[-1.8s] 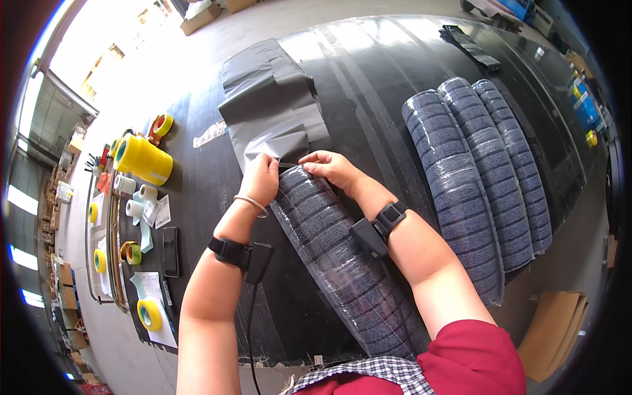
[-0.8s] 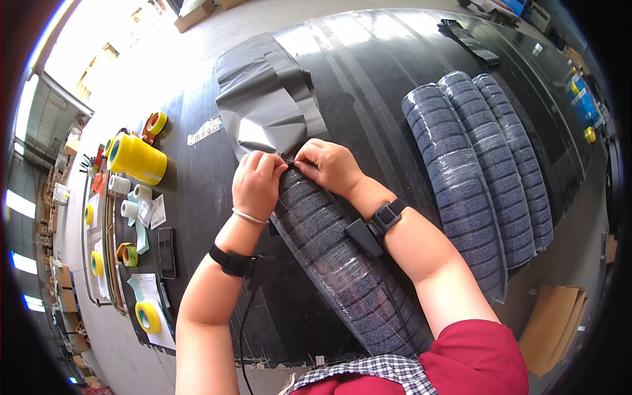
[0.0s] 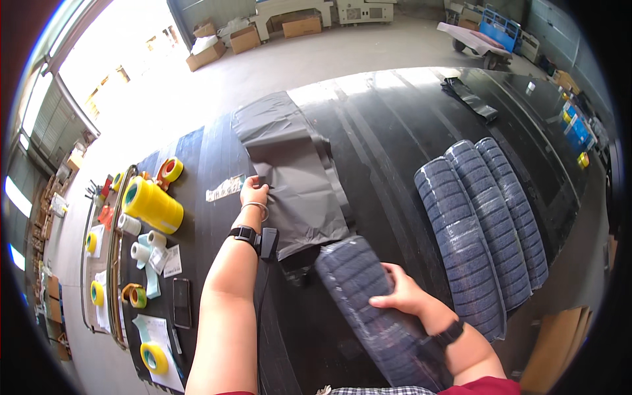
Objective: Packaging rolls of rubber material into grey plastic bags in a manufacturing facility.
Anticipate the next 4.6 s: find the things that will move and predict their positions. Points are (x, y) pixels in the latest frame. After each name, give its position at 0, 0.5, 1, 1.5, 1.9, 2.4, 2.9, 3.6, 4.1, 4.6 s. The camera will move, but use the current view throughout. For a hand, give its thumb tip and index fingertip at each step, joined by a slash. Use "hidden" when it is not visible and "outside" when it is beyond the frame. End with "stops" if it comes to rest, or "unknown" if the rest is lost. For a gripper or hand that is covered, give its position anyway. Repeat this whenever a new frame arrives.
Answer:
plastic-wrapped rubber roll: (380, 311) (395, 277) (395, 277) (395, 277) (395, 277) (422, 288) (472, 312) (526, 305) hidden hidden
stack of narrow grey plastic bags: (293, 178) (296, 175) (296, 177) (299, 181) (276, 121) (278, 121) (278, 121) (278, 121) hidden hidden
left hand: (267, 185)/(260, 177) (269, 178)/(245, 177) (285, 208)/(282, 218) (283, 217)/(291, 225) (225, 138)/(234, 140) (338, 319)/(339, 299) (388, 309)/(383, 308) (516, 314)/(526, 297) (572, 281)/(573, 276) (566, 246)/(563, 243)
right hand: (371, 303)/(383, 267) (395, 252)/(405, 205) (320, 209)/(348, 209) (325, 202)/(333, 212) (321, 132)/(320, 123) (419, 356)/(438, 312) (426, 364)/(435, 340) (515, 378)/(514, 376) outside (551, 330)/(548, 331)

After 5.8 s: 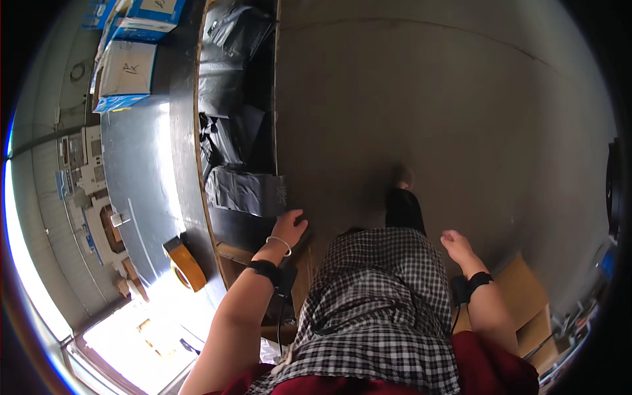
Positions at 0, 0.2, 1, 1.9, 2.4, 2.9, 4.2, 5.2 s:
large grey plastic bags: (225, 138) (225, 138) (223, 138) (223, 139) (224, 156) (225, 153) (228, 147) (230, 146)
left hand: (305, 221)/(300, 211) (289, 179)/(279, 172) (232, 149)/(226, 153) (235, 153)/(233, 156) (210, 166)/(205, 170) (215, 166)/(213, 170) (224, 153)/(224, 157) (221, 154)/(219, 151)
right hand: (442, 239)/(444, 234) (414, 220)/(420, 211) (388, 229)/(394, 222) (393, 228)/(396, 221) (394, 216)/(395, 210) (380, 199)/(381, 193) (389, 204)/(389, 197) (384, 204)/(383, 196)

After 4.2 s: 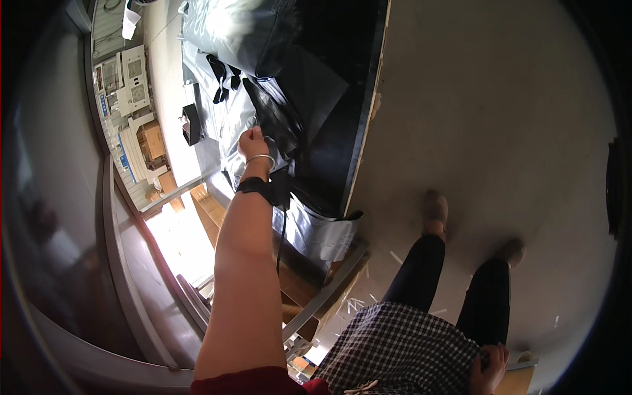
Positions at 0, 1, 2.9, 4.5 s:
left hand: (259, 126)/(259, 130) (251, 131)/(248, 126) (254, 137)/(246, 142) (254, 135)/(252, 135)

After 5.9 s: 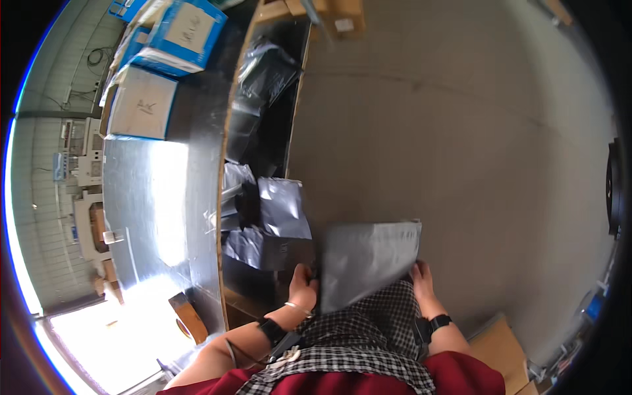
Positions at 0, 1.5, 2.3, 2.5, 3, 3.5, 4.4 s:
large grey plastic bags: (360, 259) outside outside outside outside outside outside
left hand: (311, 278)/(306, 273) outside outside outside outside outside outside
right hand: (412, 266)/(412, 261) outside outside outside outside outside outside

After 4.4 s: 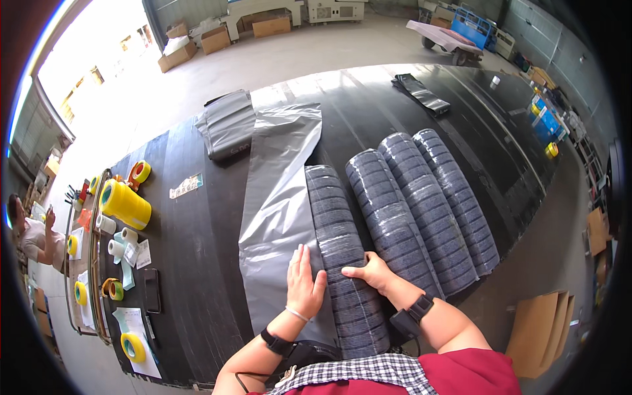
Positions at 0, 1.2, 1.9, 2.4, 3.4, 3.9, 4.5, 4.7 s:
plastic-wrapped rubber roll: (342, 257) (364, 249) (390, 290) (367, 315) (339, 301) (353, 360) stops
plastic-wrapped rubber roll: (395, 219) (409, 213) (409, 222) stops
plastic-wrapped rubber roll: (431, 207) (450, 190) (466, 183) stops
plastic-wrapped rubber roll: (461, 197) (483, 182) (496, 174) stops
large grey plastic bags: (278, 217) (293, 210) (303, 195) (295, 197) (305, 198) (302, 207) (325, 257) (322, 254)
left hand: (329, 274)/(307, 248) (309, 230)/(296, 207) (316, 285)/(313, 264) (311, 262)/(308, 261) (298, 264)/(298, 259) (305, 279)/(302, 281) (329, 360)/(322, 352) (324, 357)/(320, 356)
right hand: (343, 270)/(358, 258) (374, 271)/(392, 249) (410, 322)/(405, 295) (413, 358)/(395, 327) (344, 298)/(365, 272) (363, 268)/(367, 267) (381, 356)/(382, 353) (376, 379)/(372, 374)

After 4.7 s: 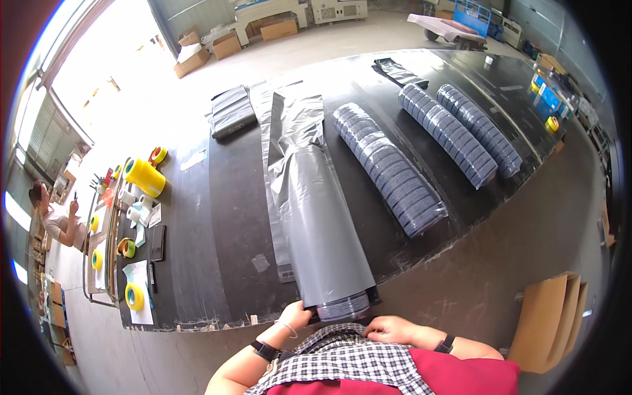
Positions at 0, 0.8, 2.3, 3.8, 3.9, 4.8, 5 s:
large grey plastic bags: (312, 197) (309, 184) (314, 187) (310, 195) stops
left hand: (314, 309)/(311, 310) (317, 322)/(312, 321) (287, 188)/(290, 193) (295, 294)/(292, 295) (293, 297)/(290, 298) (282, 303)/(285, 284) (261, 257)/(262, 241)
right hand: (369, 334)/(365, 330) (308, 257)/(306, 248) (357, 229)/(361, 233) (384, 284)/(388, 279) (362, 282)/(365, 275) (461, 363)/(471, 354) (450, 311)/(455, 301)

